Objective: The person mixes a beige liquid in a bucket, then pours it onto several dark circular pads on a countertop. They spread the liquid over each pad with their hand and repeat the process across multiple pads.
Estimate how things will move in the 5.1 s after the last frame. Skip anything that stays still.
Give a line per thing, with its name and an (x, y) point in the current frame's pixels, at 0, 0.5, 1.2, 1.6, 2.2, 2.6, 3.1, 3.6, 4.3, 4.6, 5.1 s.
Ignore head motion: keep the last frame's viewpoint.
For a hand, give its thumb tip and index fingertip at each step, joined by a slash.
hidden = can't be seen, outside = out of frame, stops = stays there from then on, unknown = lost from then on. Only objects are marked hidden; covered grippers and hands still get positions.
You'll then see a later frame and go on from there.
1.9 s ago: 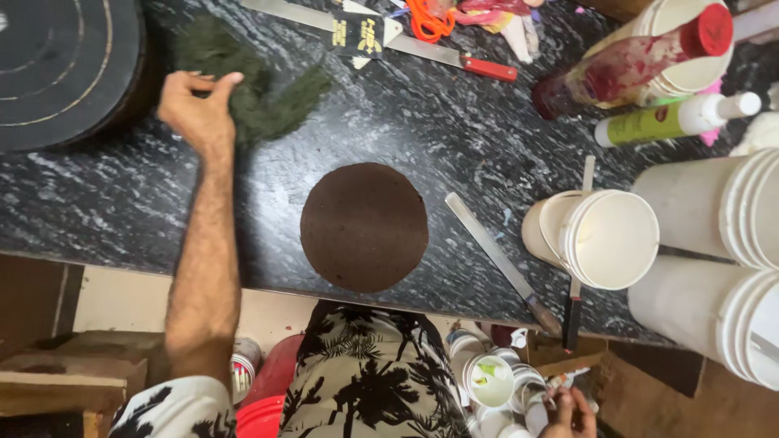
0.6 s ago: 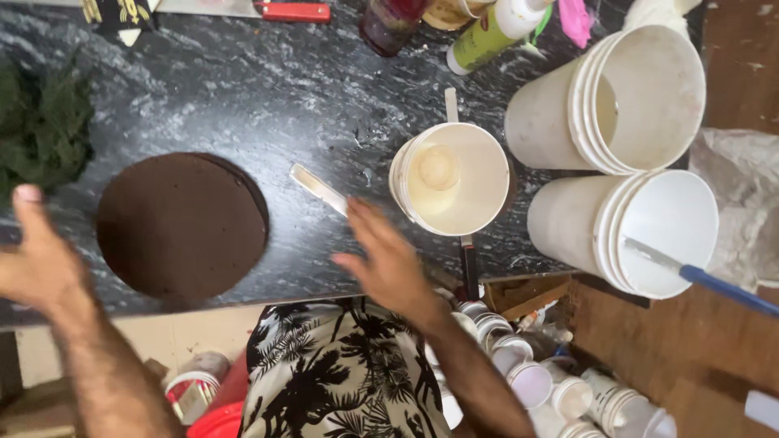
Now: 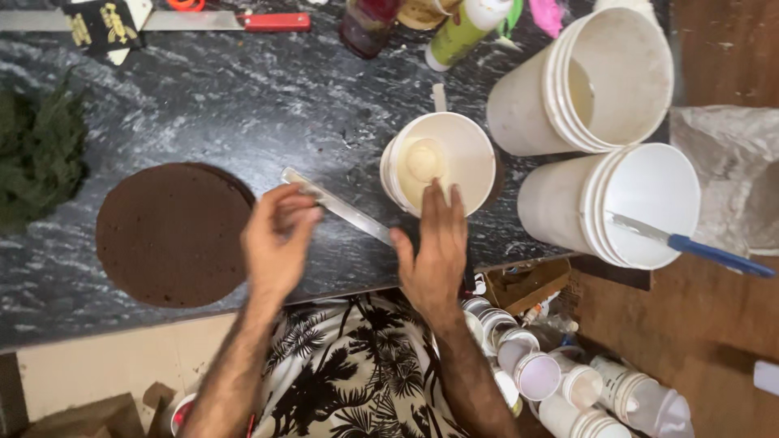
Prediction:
small white mixing bucket: (439, 164) (443, 182) (456, 192) (455, 192) (456, 194) (443, 181) (444, 179) (453, 173) (421, 176) stops
small clear plastic cup: (422, 159) (422, 159) (430, 180) (435, 192) (448, 184) (458, 177) (558, 153) (484, 169) (585, 95) (558, 109) (555, 105)
left hand: (318, 212)/(300, 185) (415, 204)/(402, 158) (426, 227)/(422, 171) (427, 228)/(419, 172) (432, 238)/(428, 181) (419, 217)/(402, 165) (416, 217)/(399, 165) (424, 215)/(400, 160) (410, 205)/(379, 163) stops
right hand: (392, 233)/(420, 193) (474, 211)/(465, 186) (438, 186)/(437, 174) (445, 187)/(451, 167) (439, 188)/(439, 176) (484, 185)/(486, 169) (578, 190)/(598, 176) (512, 194)/(529, 179) (631, 89)/(627, 70) (594, 101)/(581, 85) (561, 124)/(541, 115)

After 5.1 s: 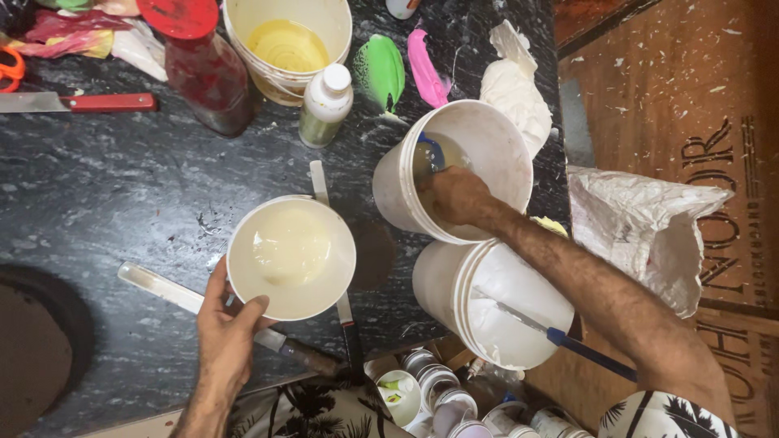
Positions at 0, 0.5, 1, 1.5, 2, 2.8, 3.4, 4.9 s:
small white mixing bucket: (291, 258) (326, 251) (349, 234) (346, 238) (336, 244) (274, 274) (277, 274) (283, 273)
small clear plastic cup: (440, 177) (436, 175) (473, 181) (475, 176) (387, 232) (457, 181) (491, 156) (482, 166)
left hand: (264, 302)/(229, 258) (293, 296)/(267, 242) (318, 275)/(294, 222) (314, 277)/(291, 224) (303, 285)/(279, 230) (240, 326)/(209, 275) (241, 316)/(221, 265) (249, 307)/(229, 261)
right hand: (436, 201)/(417, 191) (456, 180)/(445, 157) (498, 188)/(489, 161) (523, 181)/(522, 160) (433, 258)/(422, 245) (426, 199)/(412, 185) (508, 166)/(515, 137) (509, 172)/(503, 157)

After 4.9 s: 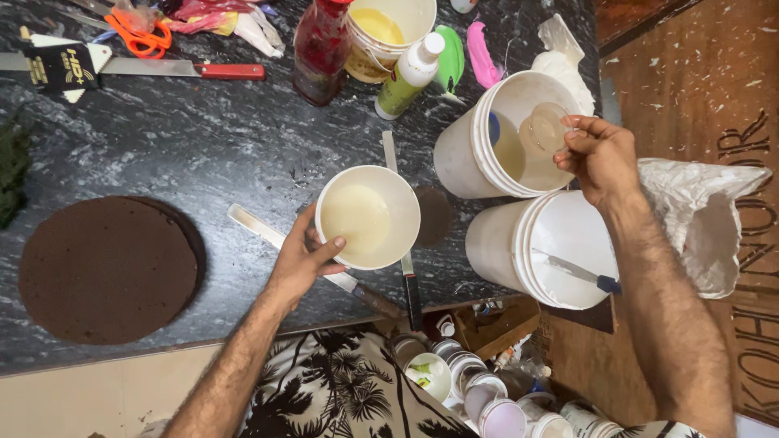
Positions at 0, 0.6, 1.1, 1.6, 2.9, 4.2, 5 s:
small clear plastic cup: (547, 130) (532, 142) (573, 133) (594, 129) (405, 226) (354, 199) hidden
left hand: (342, 241)/(320, 205) (345, 238)/(322, 204) (344, 239)/(324, 204) (342, 239)/(325, 205) (340, 248)/(320, 211) outside outside
right hand: (572, 134)/(566, 123) (561, 148)/(553, 133) (596, 136)/(600, 123) (614, 142)/(622, 129) (417, 248)/(425, 241) (362, 209)/(372, 205) (379, 198)/(386, 195)

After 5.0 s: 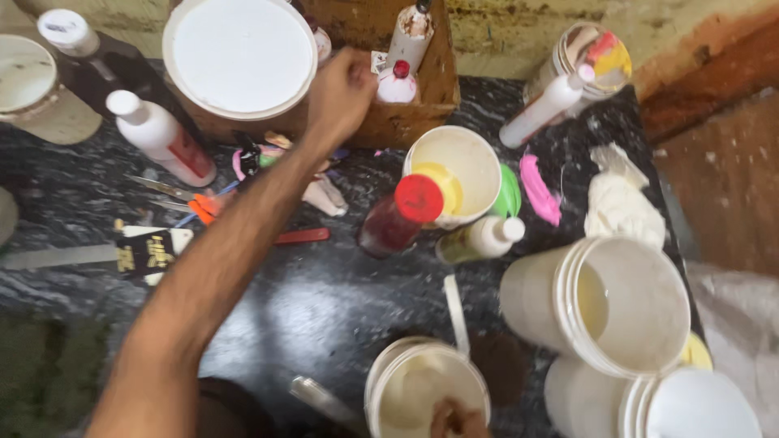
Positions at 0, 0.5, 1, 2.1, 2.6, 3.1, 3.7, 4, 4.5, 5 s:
small clear plastic cup: hidden hidden hidden (459, 432) (456, 435) (453, 431) (451, 429) (453, 430) (419, 409) (408, 382)
stained white bottle with black cap: (410, 40) (426, 51) (381, 99) (338, 385) (363, 374) (365, 366) (366, 364) (368, 361) (360, 406) (150, 413)
left hand: (370, 78)/(365, 64) (429, 30)/(422, 17) (364, 79)/(349, 59) (393, 426)/(407, 408) (410, 424)/(419, 407) (409, 415)/(421, 399) (413, 414)/(423, 395) (415, 412)/(423, 392) (369, 427)/(383, 384) (188, 426)/(110, 391)

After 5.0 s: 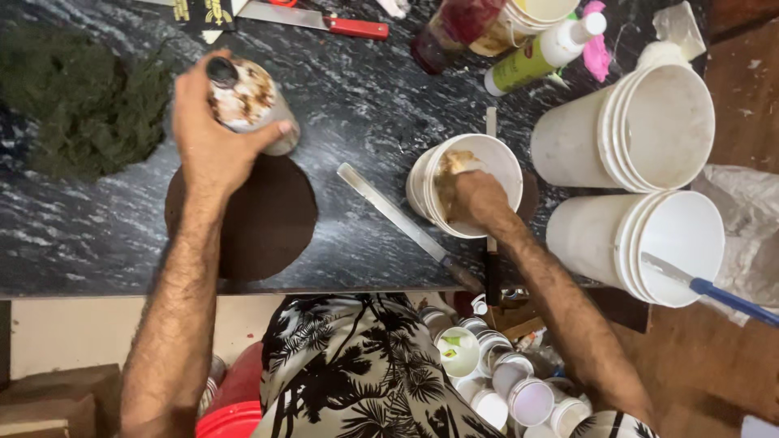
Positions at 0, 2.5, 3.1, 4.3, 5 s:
small clear plastic cup: (456, 170) hidden (484, 186) (451, 186) (442, 179)
round chocolate cake layer: (247, 217) (247, 217) (249, 213) (303, 207) (278, 206)
right hand: (448, 194)/(442, 184) (445, 175)/(438, 157) (514, 196)/(521, 175) (455, 205)/(439, 193) (463, 180)/(462, 158)

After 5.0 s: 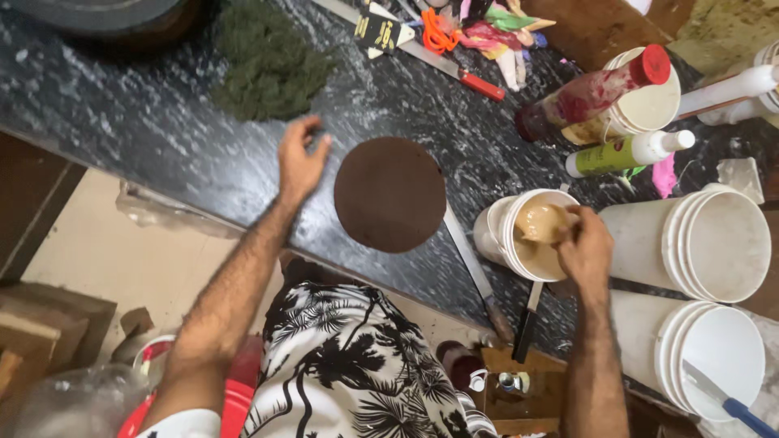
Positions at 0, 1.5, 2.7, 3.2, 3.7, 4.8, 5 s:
small clear plastic cup: (544, 224) hidden hidden hidden hidden (583, 248) (556, 249)
round chocolate cake layer: (389, 195) (408, 204) (387, 84) stops
round chocolate cake layer: hidden (367, 165) (400, 198) (307, 180) (250, 120) (323, 144) (347, 154)
round chocolate cake layer: hidden hidden hidden (399, 204) (389, 196) (416, 203) (416, 203)
left hand: (329, 141)/(317, 121) (391, 200)/(390, 172) (384, 201)/(363, 166) (283, 184)/(276, 155) (297, 139)/(264, 94) (352, 139)/(318, 115) (475, 201)/(460, 184)
right hand: (565, 230)/(570, 212) (459, 274)/(463, 263) (455, 228)/(441, 228) (424, 229)/(440, 223) (391, 190)/(432, 169) (601, 245)/(606, 230) (572, 245)/(579, 229)

